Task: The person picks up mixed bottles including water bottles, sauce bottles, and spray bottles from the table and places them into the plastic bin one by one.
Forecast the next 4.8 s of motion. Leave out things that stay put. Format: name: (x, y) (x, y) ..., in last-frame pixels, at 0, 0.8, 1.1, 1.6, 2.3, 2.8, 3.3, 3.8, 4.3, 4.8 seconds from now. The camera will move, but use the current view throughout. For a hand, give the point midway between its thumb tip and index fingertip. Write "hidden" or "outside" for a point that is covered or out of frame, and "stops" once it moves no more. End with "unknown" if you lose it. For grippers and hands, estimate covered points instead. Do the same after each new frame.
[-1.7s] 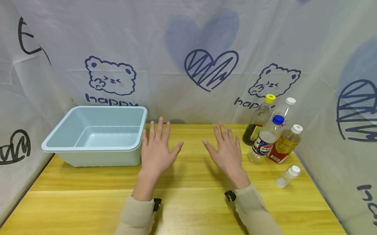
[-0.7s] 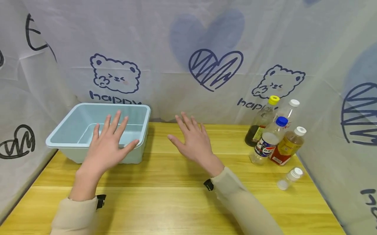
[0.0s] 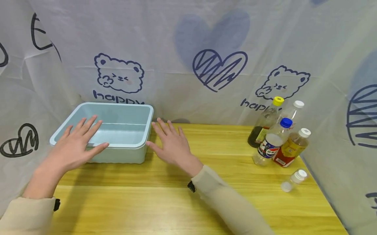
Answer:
light blue plastic bin: (105, 133) (105, 133) (106, 132) (106, 132) (112, 133) (120, 135) (132, 138) (146, 141) (162, 143) (176, 145)
left hand: (107, 131) (83, 127) (81, 127) (77, 126) (82, 127) (89, 129) (100, 132) (113, 137) (129, 141) (142, 145)

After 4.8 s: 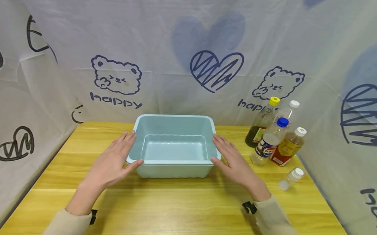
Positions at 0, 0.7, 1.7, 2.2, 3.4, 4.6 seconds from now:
light blue plastic bin: (174, 146) (183, 148) stops
small clear shaker bottle with white cap: (290, 180) (290, 180) (290, 180) (290, 180) (290, 180) (284, 175)
right hand: (210, 146) (218, 149) (262, 149) (282, 155) (291, 166) (285, 165)

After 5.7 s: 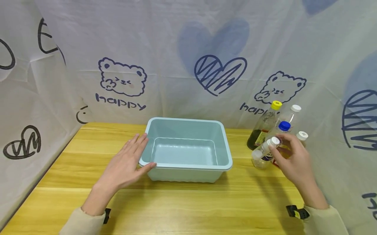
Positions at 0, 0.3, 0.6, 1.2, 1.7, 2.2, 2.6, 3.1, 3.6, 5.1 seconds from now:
small clear shaker bottle with white cap: (265, 148) (258, 140) (248, 134) (227, 125) (205, 119) (184, 121) (174, 126) (166, 134) (162, 140) (161, 141)
right hand: (268, 140) (260, 133) (249, 126) (227, 117) (204, 111) (183, 112) (173, 117) (164, 126) (160, 132) (158, 126)

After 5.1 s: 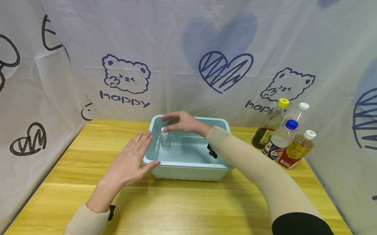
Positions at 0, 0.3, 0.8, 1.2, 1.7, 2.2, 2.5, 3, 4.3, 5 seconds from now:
Pepsi bottle with blue cap: (277, 144) (277, 144) (277, 144) (277, 144) (277, 144) (277, 144) (277, 144) (277, 144) (279, 143) (276, 127)
right hand: (162, 124) (164, 114) (184, 103) (209, 109) (239, 119) (268, 133) (287, 137) (285, 136) (279, 134) (278, 120)

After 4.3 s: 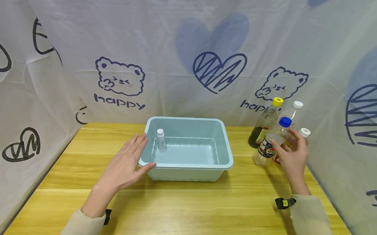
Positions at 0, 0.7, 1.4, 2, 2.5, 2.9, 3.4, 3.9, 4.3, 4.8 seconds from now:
Pepsi bottle with blue cap: (271, 142) (266, 127) (252, 107) (226, 104) (203, 112) (189, 115) (180, 117) (175, 128) (174, 132) (175, 131)
right hand: (274, 133) (272, 119) (259, 98) (231, 94) (207, 101) (192, 103) (182, 105) (176, 116) (176, 121) (176, 119)

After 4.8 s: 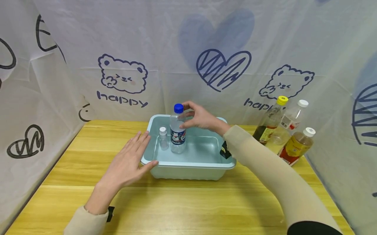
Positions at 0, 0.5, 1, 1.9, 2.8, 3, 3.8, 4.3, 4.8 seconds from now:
right hand: (179, 118) (179, 116) (183, 106) (221, 97) (263, 115) (270, 118) (272, 115) (269, 115) (268, 115)

